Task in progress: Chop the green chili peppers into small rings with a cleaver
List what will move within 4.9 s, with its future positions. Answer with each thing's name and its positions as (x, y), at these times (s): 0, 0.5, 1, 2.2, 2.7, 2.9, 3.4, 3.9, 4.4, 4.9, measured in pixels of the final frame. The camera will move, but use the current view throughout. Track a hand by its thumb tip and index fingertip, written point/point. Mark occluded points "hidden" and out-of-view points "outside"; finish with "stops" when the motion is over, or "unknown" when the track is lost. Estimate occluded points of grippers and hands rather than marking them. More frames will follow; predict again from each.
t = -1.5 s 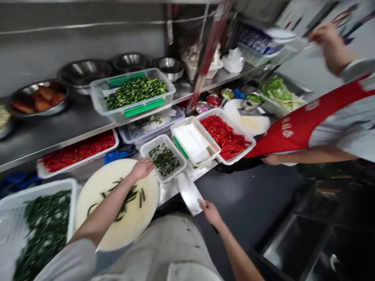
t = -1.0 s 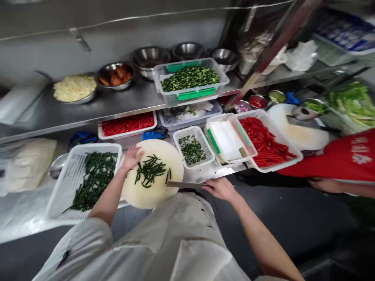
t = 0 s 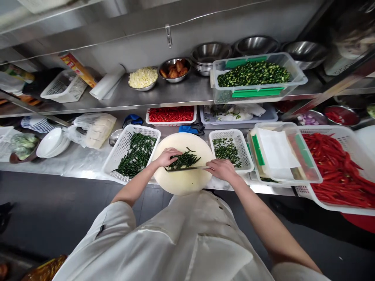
steel cleaver with black handle: (189, 168) (208, 157) (207, 154) (197, 144) (195, 145) (193, 146) (201, 147) (193, 146) (190, 145) (187, 145)
left hand: (179, 157)/(183, 152) (188, 165)/(187, 152) (190, 163)/(189, 149) (196, 163)/(198, 160) (195, 163)/(197, 161) (196, 162)/(196, 161) (195, 160)/(196, 159) (193, 162)/(194, 161) (191, 164)/(192, 161) (188, 167)/(191, 163)
right hand: (204, 167)/(206, 166) (212, 176)/(212, 168) (212, 168)/(211, 166) (203, 155)/(205, 157) (201, 156)/(204, 159) (201, 156)/(203, 159) (207, 160)/(209, 163) (199, 156)/(201, 159) (196, 156)/(198, 158) (194, 157)/(196, 160)

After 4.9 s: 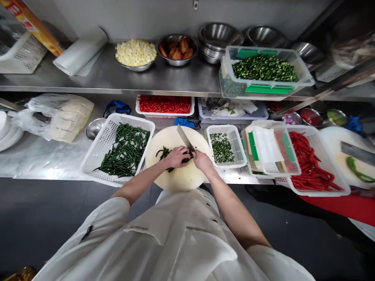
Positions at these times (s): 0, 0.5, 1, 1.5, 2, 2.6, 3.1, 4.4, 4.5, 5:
steel cleaver with black handle: (186, 140) (185, 140) (182, 143) (180, 144) (184, 146) (192, 144) (186, 141) (179, 144) stops
left hand: (187, 163)/(189, 159) (186, 163)/(188, 159) (184, 164)/(185, 160) (181, 165)/(184, 161) (182, 163)/(180, 150) (186, 161)/(183, 147) (188, 160)/(189, 157) (183, 163)/(185, 162) (183, 163)/(184, 162) (181, 163)/(181, 160)
right hand: (195, 153)/(196, 156) (193, 155)/(194, 157) (190, 157)/(191, 158) (189, 159)/(190, 161) (192, 156)/(191, 160) (200, 158)/(200, 157) (195, 155)/(196, 156) (187, 158)/(188, 160) (187, 159)/(188, 160) (185, 156)/(185, 158)

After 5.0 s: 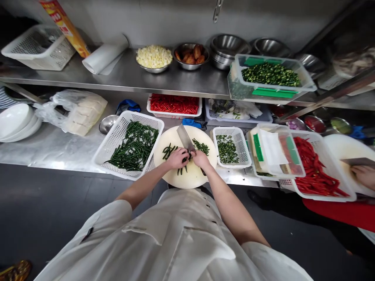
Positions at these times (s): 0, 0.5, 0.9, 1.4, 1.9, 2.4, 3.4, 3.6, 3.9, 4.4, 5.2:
steel cleaver with black handle: (186, 140) (199, 143) (197, 142) (190, 138) (186, 140) (186, 139) (195, 138) (189, 136) (187, 137) (187, 138) (184, 140)
bunch of green chili peppers: (182, 159) (185, 153) (188, 153) (188, 155) (186, 158) (185, 157) (191, 153) (190, 154) (190, 155) (189, 154) (186, 157)
left hand: (188, 159)/(188, 157) (194, 158)/(193, 146) (192, 159)/(192, 148) (194, 160)/(194, 156) (191, 161)/(193, 158) (190, 161)/(192, 158) (195, 159)/(194, 149) (194, 158)/(195, 154) (193, 159)/(195, 155) (191, 159)/(192, 156) (189, 161)/(189, 159)
right hand: (192, 153)/(192, 155) (206, 155)/(206, 157) (205, 156)/(205, 157) (198, 150)/(198, 152) (196, 152)/(196, 154) (194, 152)/(195, 155) (202, 150)/(202, 153) (198, 147)/(199, 149) (198, 149)/(198, 152) (196, 151)/(198, 153) (193, 152)/(194, 155)

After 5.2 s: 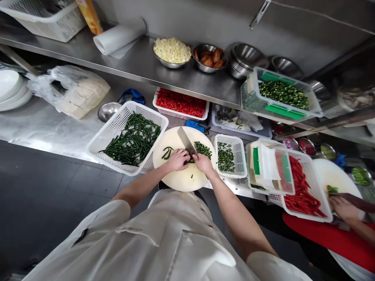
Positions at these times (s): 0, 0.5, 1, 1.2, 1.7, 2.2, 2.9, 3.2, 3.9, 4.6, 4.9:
steel cleaver with black handle: (187, 142) (192, 149) (185, 145) (185, 145) (181, 145) (188, 148) (194, 147) (191, 145) (191, 143) (191, 147) (187, 145)
bunch of green chili peppers: (186, 159) (187, 156) (185, 159) (184, 160) (181, 163) (179, 161) (186, 156) stops
left hand: (188, 164)/(188, 161) (188, 162)/(187, 161) (187, 164)/(187, 161) (187, 164)/(187, 161) (184, 166)/(185, 163) (181, 159)/(180, 150) (188, 161)/(188, 150) (188, 160)/(189, 158) (188, 162)/(187, 159) stops
right hand: (194, 156)/(194, 159) (200, 162)/(200, 165) (193, 158)/(193, 161) (192, 158)/(192, 160) (189, 159)/(190, 161) (192, 160)/(191, 161) (201, 161)/(198, 161) (198, 158)/(197, 159) (198, 156)/(198, 158) (200, 160)/(200, 163) (196, 160)/(196, 162)

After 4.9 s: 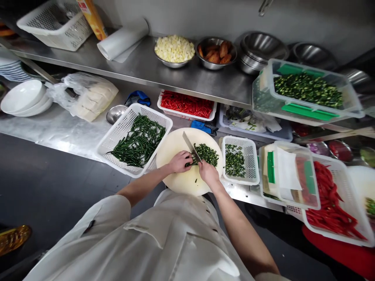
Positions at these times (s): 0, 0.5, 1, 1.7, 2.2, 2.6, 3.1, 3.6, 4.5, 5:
steel cleaver with black handle: (192, 148) (191, 148) (185, 148) (184, 147) (181, 146) (196, 148) (197, 164) (189, 158) (187, 161) (190, 157)
bunch of green chili peppers: (190, 161) (189, 159) (185, 163) (185, 163) (182, 165) (186, 163) (189, 159) hidden hidden hidden
left hand: (191, 167)/(191, 165) (190, 167)/(191, 166) (188, 166)/(189, 165) (186, 167)/(187, 166) (184, 167)/(185, 164) (190, 165)/(187, 151) (194, 163)/(198, 155) (187, 163)/(192, 156) (184, 164)/(187, 158) unknown
right hand: (200, 164)/(201, 166) (198, 163)/(198, 165) (194, 162)/(195, 163) (191, 161)/(193, 163) (188, 160)/(188, 162) (201, 163)/(199, 166) (224, 154)/(221, 158) (239, 148)/(238, 148) (254, 137)/(246, 138) unknown

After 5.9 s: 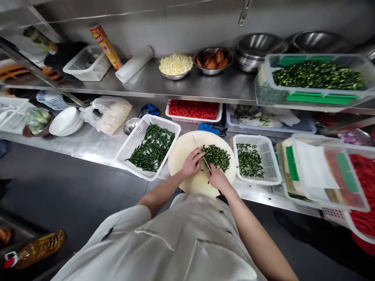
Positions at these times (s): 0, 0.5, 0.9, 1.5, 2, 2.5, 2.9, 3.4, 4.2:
steel cleaver with black handle: (202, 154) (206, 156) (207, 153) (197, 150) (195, 151) (193, 154) (191, 152) (188, 156) (185, 158)
bunch of green chili peppers: (197, 160) (195, 164) (199, 165) (199, 168) (198, 167) (196, 170) (194, 169) (192, 171) (188, 172)
left hand: (200, 162)/(205, 153) (195, 165)/(197, 158) (204, 170)/(198, 156) (202, 171)/(203, 168) (199, 172)/(201, 169) (197, 174)/(200, 172) (195, 175)/(198, 173) (193, 175)/(195, 175) (188, 176)/(190, 175)
right hand: (207, 172)/(207, 167) (215, 173)/(213, 172) (214, 169)/(213, 170) (207, 165)/(208, 168) (204, 166)/(206, 167) (202, 167)/(203, 169) (200, 168)/(201, 170) (197, 169)/(198, 171) (193, 171)/(195, 174)

